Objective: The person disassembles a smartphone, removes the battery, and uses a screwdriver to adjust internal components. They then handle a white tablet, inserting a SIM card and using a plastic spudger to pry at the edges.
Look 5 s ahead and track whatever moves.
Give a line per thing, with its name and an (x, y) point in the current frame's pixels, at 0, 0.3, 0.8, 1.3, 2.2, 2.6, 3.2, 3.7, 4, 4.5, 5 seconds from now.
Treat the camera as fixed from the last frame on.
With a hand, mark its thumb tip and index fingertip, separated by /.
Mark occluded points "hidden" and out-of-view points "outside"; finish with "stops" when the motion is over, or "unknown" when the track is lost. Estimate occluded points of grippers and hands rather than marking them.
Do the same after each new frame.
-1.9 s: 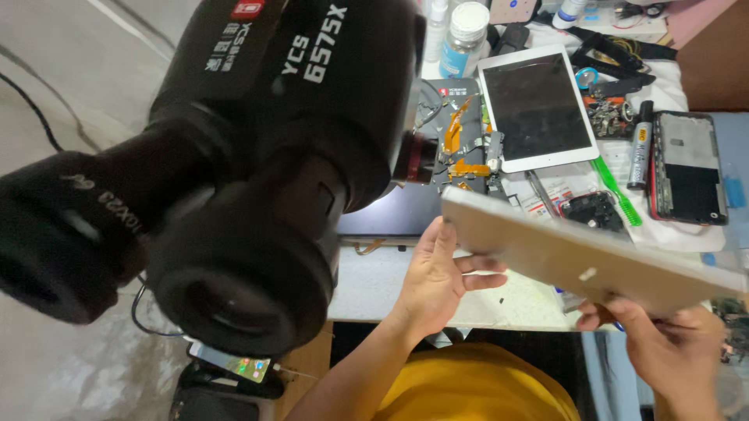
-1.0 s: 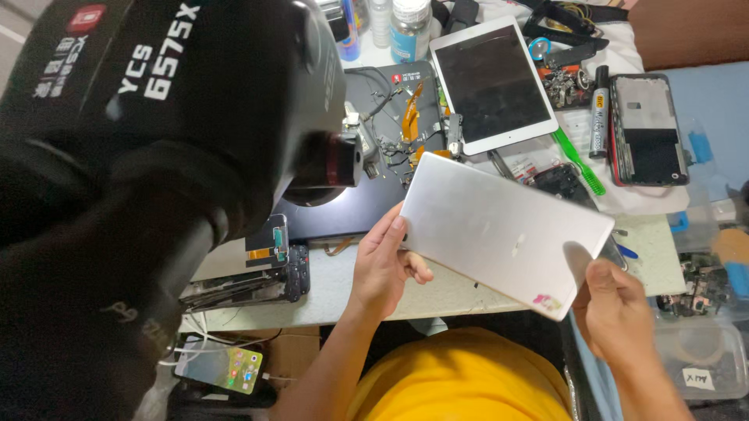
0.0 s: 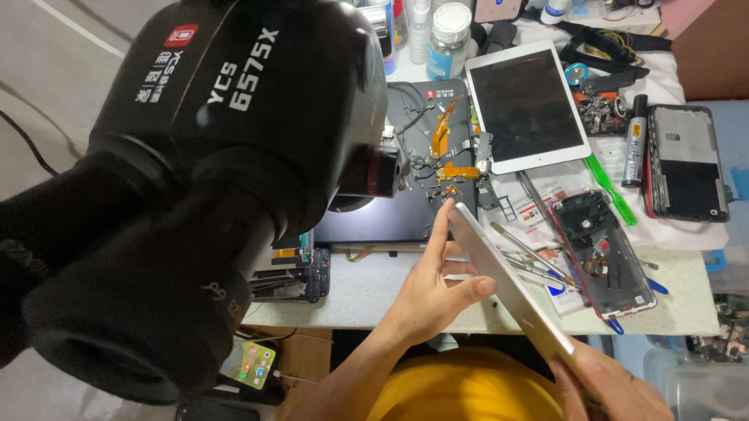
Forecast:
white tablet with silver back: (515, 292) (494, 306) (475, 300) (469, 305) (465, 307) (449, 310) (487, 312) (489, 313) (493, 323) (494, 333) (500, 339)
left hand: (492, 283)/(444, 203) (462, 270)/(452, 212) (420, 238)/(449, 234) (419, 239)/(451, 232) (418, 236)/(452, 232) (419, 238)/(461, 237) (428, 258)/(448, 247) (432, 281)/(438, 240) (444, 290)/(445, 237) (459, 303)/(467, 257) (468, 310)/(480, 263)
right hand: (559, 366)/(571, 343) (531, 389)/(520, 365) (513, 307)/(536, 258) (493, 306)/(520, 265) (488, 308)/(513, 266) (462, 320)/(488, 250) (518, 265)/(522, 231) (531, 267)/(536, 227) (529, 268)/(532, 228) (513, 273)/(512, 232) (514, 272)/(507, 233)

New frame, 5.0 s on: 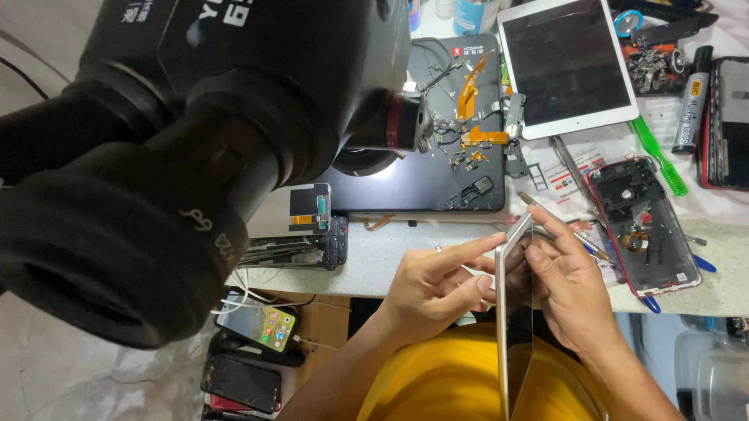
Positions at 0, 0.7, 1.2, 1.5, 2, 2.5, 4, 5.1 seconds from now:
white tablet with silver back: (516, 316) (498, 301) (477, 285) (451, 280) (459, 267) stops
white iPad with home button: (566, 64) (566, 64) (566, 64) (566, 64) (566, 64) (568, 61) outside (571, 35)
left hand: (485, 284)/(500, 236) (481, 294)/(487, 252) (468, 301)/(477, 266) (461, 285)/(488, 258) (488, 269)/(466, 266) stops
right hand: (535, 248)/(529, 209) (514, 248)/(519, 217) (494, 286)/(494, 269) (512, 280)/(514, 252) (652, 176)/(659, 167) (591, 108)/(632, 86) outside (575, 106)/(618, 69)

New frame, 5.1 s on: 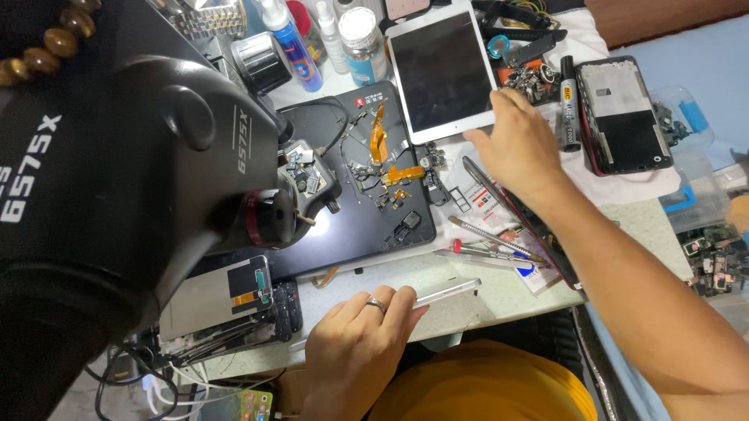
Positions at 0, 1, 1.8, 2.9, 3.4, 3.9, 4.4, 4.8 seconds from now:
green toothbrush: (511, 179) (511, 179) (511, 179) (553, 135) (487, 155) (490, 144) stops
red-edged black phone housing: (550, 240) (550, 240) (550, 240) (580, 178) (504, 201) (506, 193) (506, 193) (513, 179)
left hand: (422, 308)/(399, 309) (420, 317)/(403, 309) (407, 320)/(406, 305) (414, 320)/(405, 308) stops
right hand: (472, 127)/(496, 89) (494, 181)/(492, 170) (540, 222)/(551, 206) (584, 230)/(623, 172) (503, 251)/(539, 194) (532, 163)/(526, 154) (527, 196)/(506, 186) (512, 219)/(497, 202)

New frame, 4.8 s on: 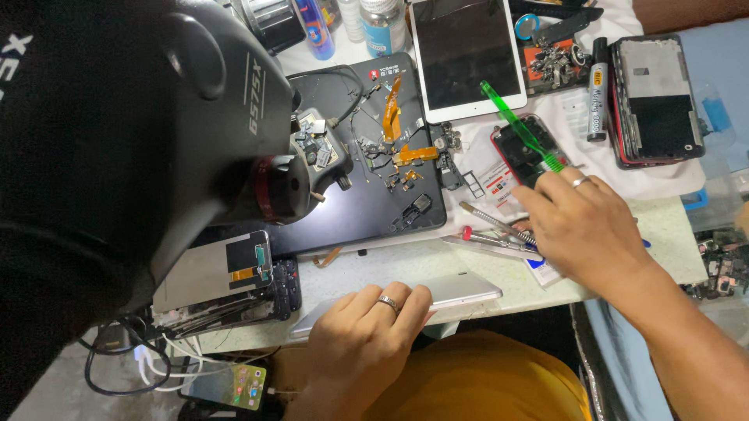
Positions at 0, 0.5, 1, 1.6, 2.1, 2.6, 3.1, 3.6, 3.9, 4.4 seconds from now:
white tablet with silver back: (396, 306) (396, 299) (394, 301) (391, 302) (390, 302) (391, 301) (397, 299) (421, 272) (439, 275) (494, 291)
red-edged black phone housing: (538, 170) (554, 174) stops
left hand: (425, 311)/(415, 303) (430, 304)/(410, 298) (434, 305)/(409, 307) (433, 304)/(406, 306) (434, 303)/(405, 307) (432, 303)/(406, 307) (431, 301)/(405, 305) (393, 288)/(379, 268) (397, 269)/(404, 254) (415, 252)/(426, 243)
right hand: (533, 212)/(519, 192) (529, 258)/(524, 243) (482, 285)/(484, 275) (474, 288)/(475, 278) (475, 285)/(475, 276) (482, 293)/(468, 283) (536, 255)/(533, 246) (488, 276)/(485, 265) (488, 295)/(487, 262) (520, 286)/(514, 257)

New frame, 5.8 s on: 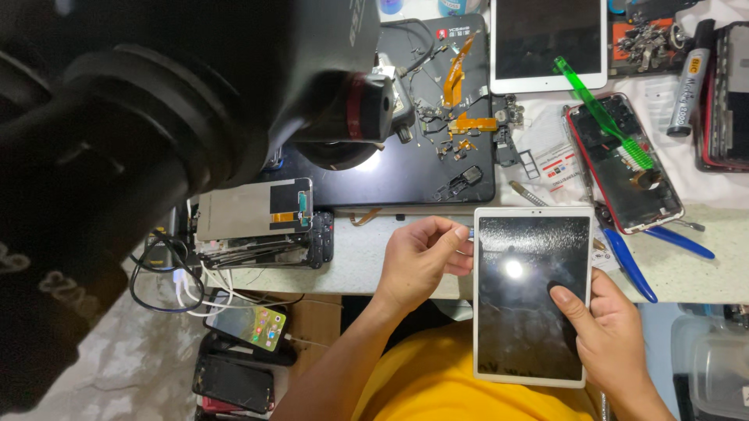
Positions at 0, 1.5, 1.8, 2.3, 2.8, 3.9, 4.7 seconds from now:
small blue SIM card: (470, 233) (469, 230) (469, 228) (466, 229) hidden hidden (401, 161)
left hand: (460, 229)/(466, 236) (457, 227)/(464, 233) (453, 225)/(463, 230) (454, 229)/(458, 216) (461, 240)/(463, 231) (435, 207)/(432, 201) (398, 180)/(397, 165)

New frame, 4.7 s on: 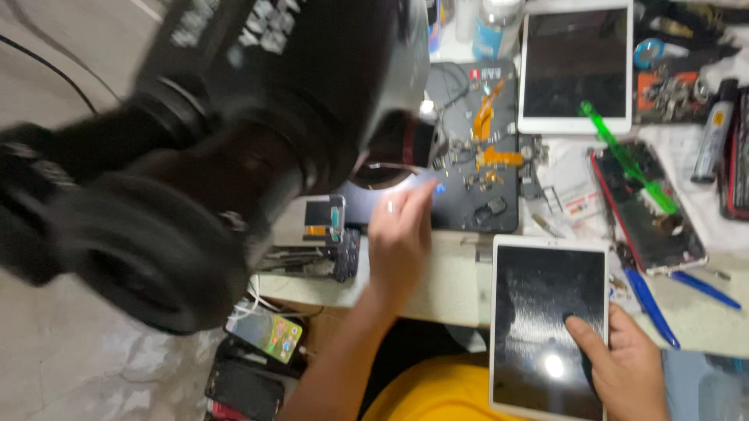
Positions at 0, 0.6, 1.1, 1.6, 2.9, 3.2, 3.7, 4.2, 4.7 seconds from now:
white tablet with silver back: (550, 330) (511, 319) (512, 314) (513, 311) (518, 313) (517, 311) (516, 311) (513, 317) (512, 321)
left hand: (431, 207)/(431, 193) (476, 292)/(490, 286) (481, 286)/(484, 292) (484, 286)/(473, 300) (489, 288)/(476, 306) (489, 288)/(481, 301) (488, 288)/(483, 301) (487, 290)/(484, 297) (490, 289)/(479, 304)
right hand: (575, 325)/(573, 301) (557, 270)/(592, 233) (454, 138)/(449, 122) (437, 129)/(440, 121) (446, 123)/(448, 122) (441, 114)/(448, 112) (451, 126)/(455, 126) (506, 168)/(494, 165) (514, 172)/(499, 171)

